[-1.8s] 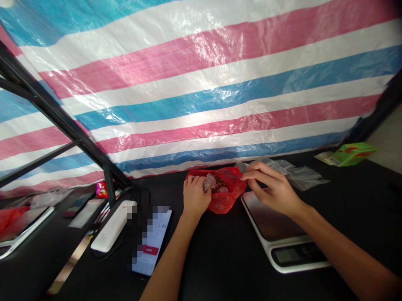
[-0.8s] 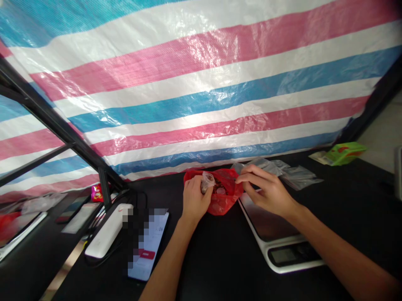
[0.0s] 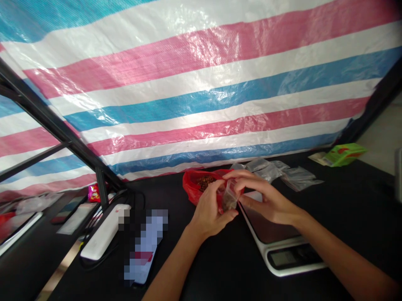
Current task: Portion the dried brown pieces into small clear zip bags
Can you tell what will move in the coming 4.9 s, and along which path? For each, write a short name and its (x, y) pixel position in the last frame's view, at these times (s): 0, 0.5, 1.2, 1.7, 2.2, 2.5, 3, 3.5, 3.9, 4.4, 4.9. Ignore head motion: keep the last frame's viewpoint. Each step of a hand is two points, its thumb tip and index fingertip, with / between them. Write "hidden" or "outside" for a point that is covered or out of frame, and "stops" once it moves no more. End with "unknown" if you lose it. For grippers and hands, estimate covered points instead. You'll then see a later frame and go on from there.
small clear zip bag of dried brown pieces: (229, 197) (272, 218) (272, 218) (272, 218) (249, 209) (235, 197) (203, 178) (204, 183) (205, 184) (208, 184) (216, 189)
red plastic bag of dried brown pieces: (206, 184) (206, 184) (206, 184) (206, 184) (206, 184) (206, 184) (218, 193) (218, 193) (218, 193) (219, 194) (215, 191)
left hand: (237, 209)/(225, 182) (219, 194)/(223, 183) (214, 191)/(220, 183) (213, 191)/(220, 184) (225, 194)/(225, 187) (239, 201)/(238, 187) (201, 183)/(199, 174) (202, 188)/(201, 179) (201, 192)/(205, 183) (206, 187)/(206, 181) (219, 193)/(221, 183)
right hand: (239, 197)/(239, 199) (256, 199)/(253, 198) (255, 175)/(252, 176) (254, 188)/(251, 188) (254, 201)/(253, 202) (244, 194)/(241, 194) (243, 180)/(233, 172) (246, 178)/(236, 173) (246, 181)/(234, 176) (246, 181)/(234, 176) (238, 192)/(225, 182)

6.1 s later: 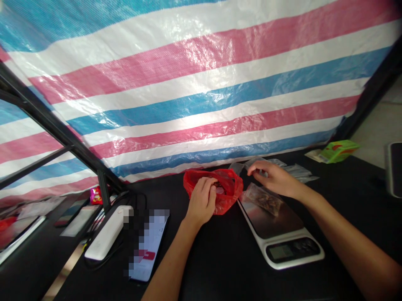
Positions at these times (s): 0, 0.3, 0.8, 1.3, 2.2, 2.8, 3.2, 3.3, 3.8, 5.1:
small clear zip bag of dried brown pieces: (264, 200) (264, 200) (264, 200) (264, 200) (263, 199) (228, 193) (214, 181) (209, 180) (204, 183) (210, 184)
left hand: (213, 186)/(219, 181) (214, 187)/(220, 182) (214, 186)/(219, 184) (213, 186)/(219, 184) (213, 187)/(220, 185) (231, 195)/(230, 185) (217, 186)/(215, 175) (209, 184)/(208, 172) (202, 188)/(205, 173) (214, 189)/(211, 172)
right hand: (251, 173)/(247, 176) (251, 175)/(246, 178) (255, 177)/(248, 180) (259, 181)/(247, 185) (256, 185)/(247, 190) (237, 186)/(234, 187) (240, 176)/(233, 172) (242, 176)/(233, 172) (243, 179)/(231, 175) (237, 185)/(225, 178)

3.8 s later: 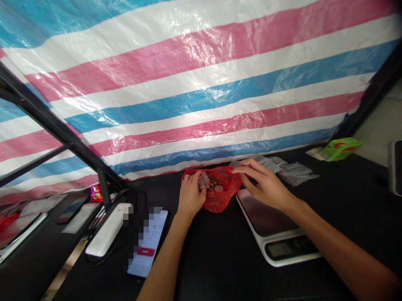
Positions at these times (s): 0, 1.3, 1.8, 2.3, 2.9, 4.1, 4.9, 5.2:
small clear zip bag of dried brown pieces: (203, 181) (210, 182) (235, 192) (265, 207) stops
left hand: (201, 186)/(205, 171) (213, 186)/(211, 170) (224, 196)/(223, 176) (216, 190)/(222, 180) (213, 187)/(219, 178) (213, 188)/(220, 182) stops
right hand: (243, 177)/(230, 173) (236, 183)/(224, 176) (243, 185)/(243, 187) (260, 183)/(244, 176) (258, 175)/(246, 171) (259, 175)/(248, 177) stops

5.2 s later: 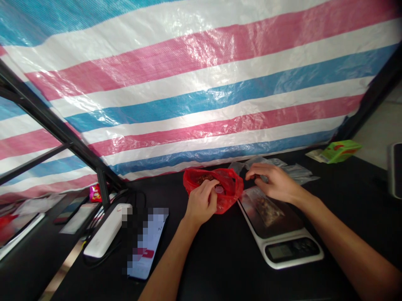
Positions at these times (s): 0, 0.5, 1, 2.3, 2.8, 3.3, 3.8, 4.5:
small clear zip bag of dried brown pieces: (266, 209) (266, 209) (266, 209) (229, 197) (230, 200) (231, 203) (229, 197) (230, 198)
left hand: (213, 190)/(220, 184) (213, 191)/(221, 184) (213, 190)/(221, 184) (225, 189)/(224, 191) (226, 190)/(226, 192) (225, 192)/(227, 194) (224, 188)/(225, 189) (225, 188)/(226, 190)
right hand: (257, 179)/(248, 182) (258, 180)/(252, 187) (258, 180)/(254, 187) (234, 187)/(228, 173) (233, 190)/(225, 173) (232, 193)/(224, 180) (234, 187)/(227, 173) (232, 189)/(227, 175)

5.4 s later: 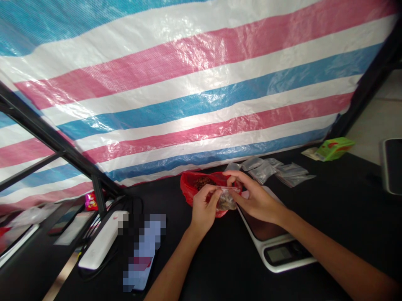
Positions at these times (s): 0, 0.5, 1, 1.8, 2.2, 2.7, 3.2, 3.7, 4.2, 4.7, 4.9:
small clear zip bag of dried brown pieces: (227, 199) (229, 201) (230, 203) (245, 163) (246, 173) (249, 173) (252, 173) (255, 173) stops
empty small clear zip bag: (232, 167) (232, 167) (232, 167) (232, 167) (232, 167) (232, 167) (229, 168) (206, 179) (203, 196) (210, 199) (215, 197)
left hand: (220, 190)/(222, 193) (224, 191)/(225, 194) (225, 194)/(225, 197) (206, 187)/(215, 187) (207, 187)/(215, 189) (216, 196)/(223, 195) (217, 198)/(224, 196) (225, 195)/(206, 173) (217, 194)/(216, 183) (223, 200)/(217, 182) (221, 201)/(221, 185)
right hand: (230, 189)/(224, 175) (231, 191)/(224, 175) (230, 192)/(223, 177) (253, 161)/(257, 156) (246, 175)/(242, 169) (239, 179)/(234, 175) (232, 173)/(229, 170) (225, 196)/(215, 176) (227, 194)/(214, 191) (226, 198)/(219, 201) (229, 196)/(223, 198)

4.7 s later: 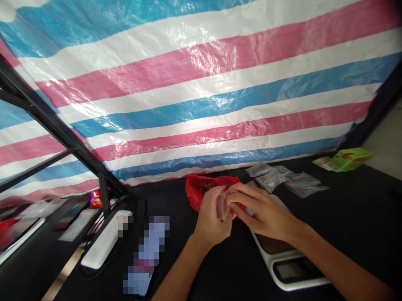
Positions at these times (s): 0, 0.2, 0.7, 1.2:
empty small clear zip bag: (222, 206) (226, 204) (210, 196) (192, 190)
red plastic bag of dried brown pieces: (212, 190) (212, 190) (216, 196) (215, 202)
left hand: (231, 207)/(225, 187) (228, 208)/(229, 191) (214, 195)/(213, 190) (199, 191)/(191, 186)
right hand: (235, 206)/(227, 208) (238, 204)/(231, 205) (234, 201)/(224, 197) (234, 202)/(224, 204)

